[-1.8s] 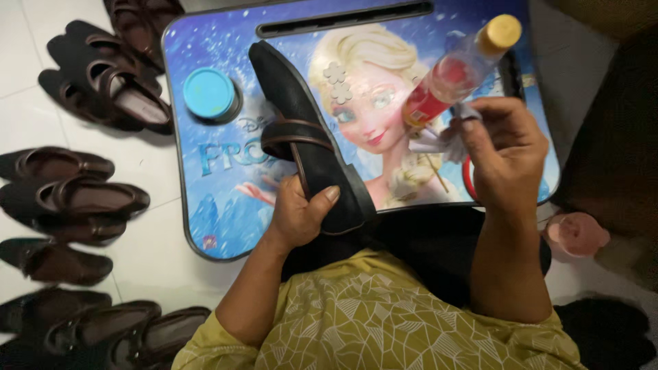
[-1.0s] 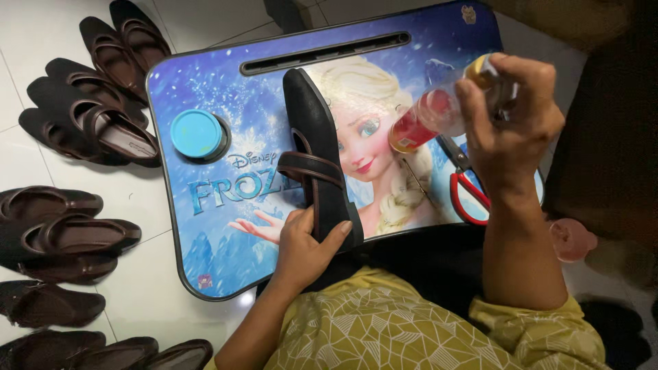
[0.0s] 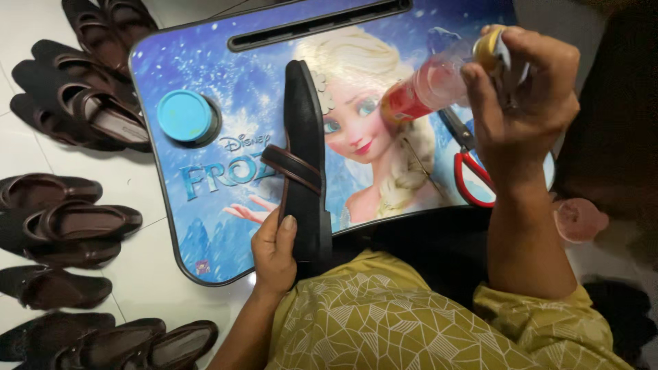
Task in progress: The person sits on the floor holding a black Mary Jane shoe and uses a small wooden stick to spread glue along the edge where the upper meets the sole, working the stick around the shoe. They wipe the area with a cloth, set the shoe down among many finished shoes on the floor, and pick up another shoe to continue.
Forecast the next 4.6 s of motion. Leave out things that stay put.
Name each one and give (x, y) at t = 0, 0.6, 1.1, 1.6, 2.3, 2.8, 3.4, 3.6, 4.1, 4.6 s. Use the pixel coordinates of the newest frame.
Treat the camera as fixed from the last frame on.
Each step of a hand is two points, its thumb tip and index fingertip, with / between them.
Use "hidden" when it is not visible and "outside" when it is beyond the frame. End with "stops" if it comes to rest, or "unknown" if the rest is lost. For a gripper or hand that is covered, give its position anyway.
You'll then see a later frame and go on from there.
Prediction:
black Mary Jane shoe with brown strap: (305, 164) (315, 163) (311, 157) (316, 148) (318, 147) (314, 146) (314, 141) stops
small white cloth: (502, 60) (328, 90) (363, 190) (341, 217) (347, 209) (359, 204) (329, 220) (325, 222) (331, 243) (328, 218)
left hand: (290, 219)/(297, 202) (298, 218)/(298, 196) (294, 212)/(300, 199) (310, 194)/(310, 215) (310, 196)/(315, 204) (306, 193)/(310, 207) (307, 184)/(317, 196) (301, 183)/(314, 192) (299, 181)/(311, 190) (293, 183)/(306, 184)
right hand: (467, 65)/(507, 36) (338, 100)/(327, 80) (356, 184)/(344, 173) (351, 223)/(340, 208) (339, 235)/(330, 222) (361, 186)/(357, 178) (338, 232)/(327, 224) (336, 232)/(326, 228) (350, 251)/(339, 244) (344, 232)/(328, 223)

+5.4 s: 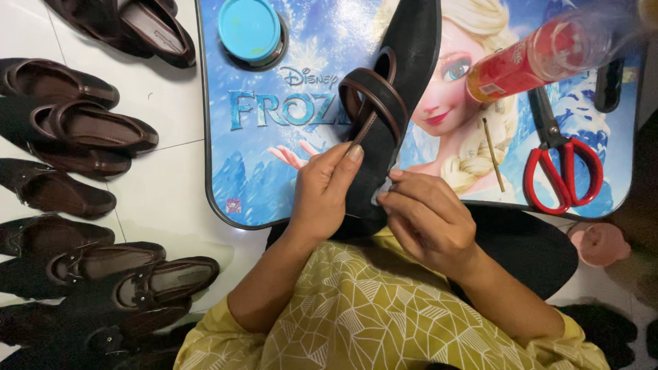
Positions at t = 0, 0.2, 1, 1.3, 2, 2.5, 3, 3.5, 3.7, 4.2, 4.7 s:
black Mary Jane shoe with brown strap: (391, 103) (387, 103) (386, 103) (389, 103) (387, 112) (376, 126) (366, 129) (370, 128) (369, 128) stops
small white cloth: (385, 189) (415, 197) (412, 214) (449, 187) (480, 215) (519, 209) (515, 185) (548, 176) (547, 148) (519, 160) (587, 187)
left hand: (357, 152)/(362, 151) (357, 153)/(362, 153) (361, 150)/(363, 156) (385, 159)/(392, 171) (398, 174)/(402, 182) (409, 197)/(411, 185) (401, 195)/(406, 199) (406, 196)/(412, 191) (408, 192)/(412, 190) (406, 193)/(410, 191) (412, 189)/(415, 188)
right hand: (388, 205)/(383, 194) (445, 202)/(441, 195) (415, 197)/(413, 189) (414, 190)/(417, 184) (464, 172)/(466, 166) (496, 200)/(499, 187) (448, 167)/(455, 162) (456, 167)/(468, 161) (468, 149)/(479, 142) (439, 169)/(450, 156) (519, 168)/(535, 161)

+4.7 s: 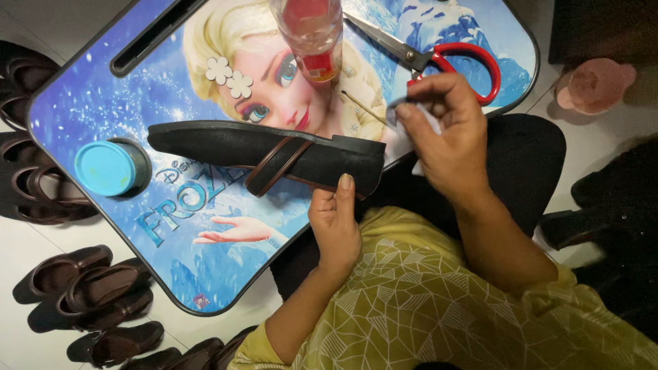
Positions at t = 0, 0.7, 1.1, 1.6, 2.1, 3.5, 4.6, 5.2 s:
thin wooden stick: (368, 111) (368, 111) (386, 116) (378, 158) (376, 163) (374, 165) (375, 166) (377, 159)
left hand: (346, 180)/(351, 175) (350, 183)/(349, 174) (367, 190)/(352, 176) (373, 187)/(353, 174) (371, 188)/(353, 176) (369, 189)/(356, 178) stops
right hand: (404, 109)/(416, 92) (377, 124)/(380, 108) (405, 129)/(405, 119) (400, 168)/(392, 157) (395, 169)/(389, 162) (387, 174)/(385, 163) (389, 176)/(385, 169) (390, 167)/(387, 158)

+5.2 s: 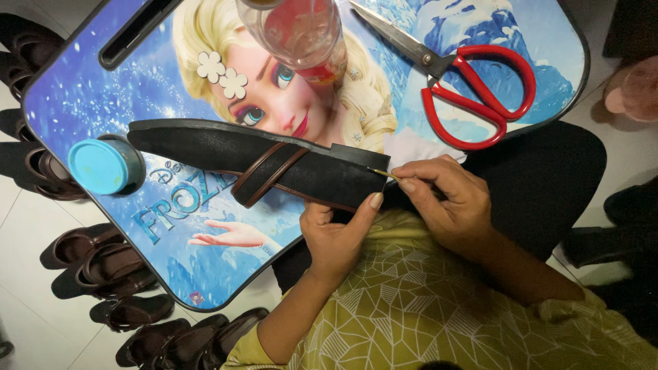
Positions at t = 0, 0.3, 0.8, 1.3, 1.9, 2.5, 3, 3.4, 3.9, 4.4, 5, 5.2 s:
thin wooden stick: (389, 176) (384, 177) (384, 178) (382, 174) (394, 186) (375, 177) (375, 187) (368, 190) (373, 181) (367, 188) stops
right hand: (403, 180)/(401, 171) (394, 189)/(397, 179) (399, 183)/(395, 173) (400, 176)/(395, 168) (401, 190)/(402, 179) (391, 188)/(395, 178) (391, 195)/(390, 185) (383, 202)/(387, 188) (384, 189)/(387, 180) (379, 200)/(380, 188) (378, 201)/(377, 188) (382, 195)/(380, 182)

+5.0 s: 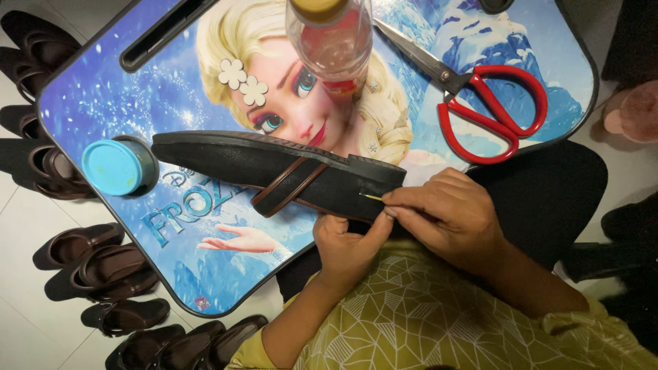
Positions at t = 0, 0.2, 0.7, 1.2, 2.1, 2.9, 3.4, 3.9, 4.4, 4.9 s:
thin wooden stick: (377, 198) (379, 194) (390, 192) (408, 197) (390, 190) (388, 194) (394, 186) (386, 191) stops
left hand: (390, 210)/(379, 198) (389, 209)/(381, 196) (390, 208)/(380, 196) (382, 205)/(381, 199) (347, 194)/(359, 221) (346, 193)/(368, 201) stops
right hand: (391, 211)/(392, 198) (395, 205)/(394, 192) (401, 206)/(403, 190) (413, 204)/(417, 192) (402, 202)/(403, 192) (401, 201)/(400, 191) (402, 193)/(408, 184) (394, 198)/(402, 189) stops

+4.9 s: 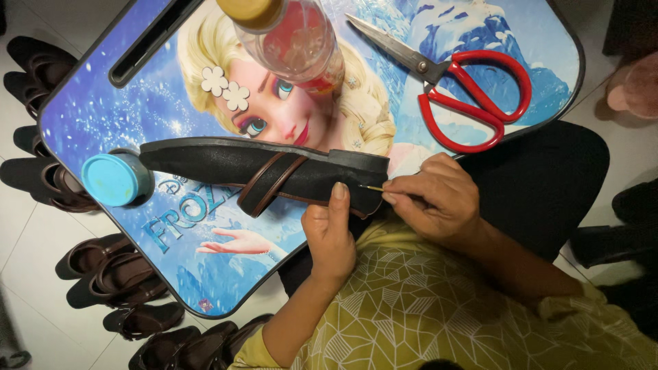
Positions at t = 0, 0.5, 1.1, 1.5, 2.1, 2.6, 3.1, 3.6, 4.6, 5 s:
thin wooden stick: (377, 189) (375, 181) (384, 167) (375, 177) (365, 190) (369, 190) (381, 191) (378, 189) (384, 187) (384, 186)
left hand: (339, 187)/(360, 200) (342, 189)/(362, 195) (344, 189)/(360, 189) (344, 189)/(361, 187) (345, 189)/(366, 191) (345, 189)/(365, 189) (345, 190)/(364, 194) stops
right hand: (388, 192)/(394, 184) (386, 186)/(391, 179) (389, 173)/(396, 166) (385, 184)/(389, 178) (376, 199)/(377, 188) (380, 198)/(382, 189) (390, 193)/(394, 188) (387, 190)/(395, 185) (395, 193)/(398, 188) (390, 193)/(398, 186)

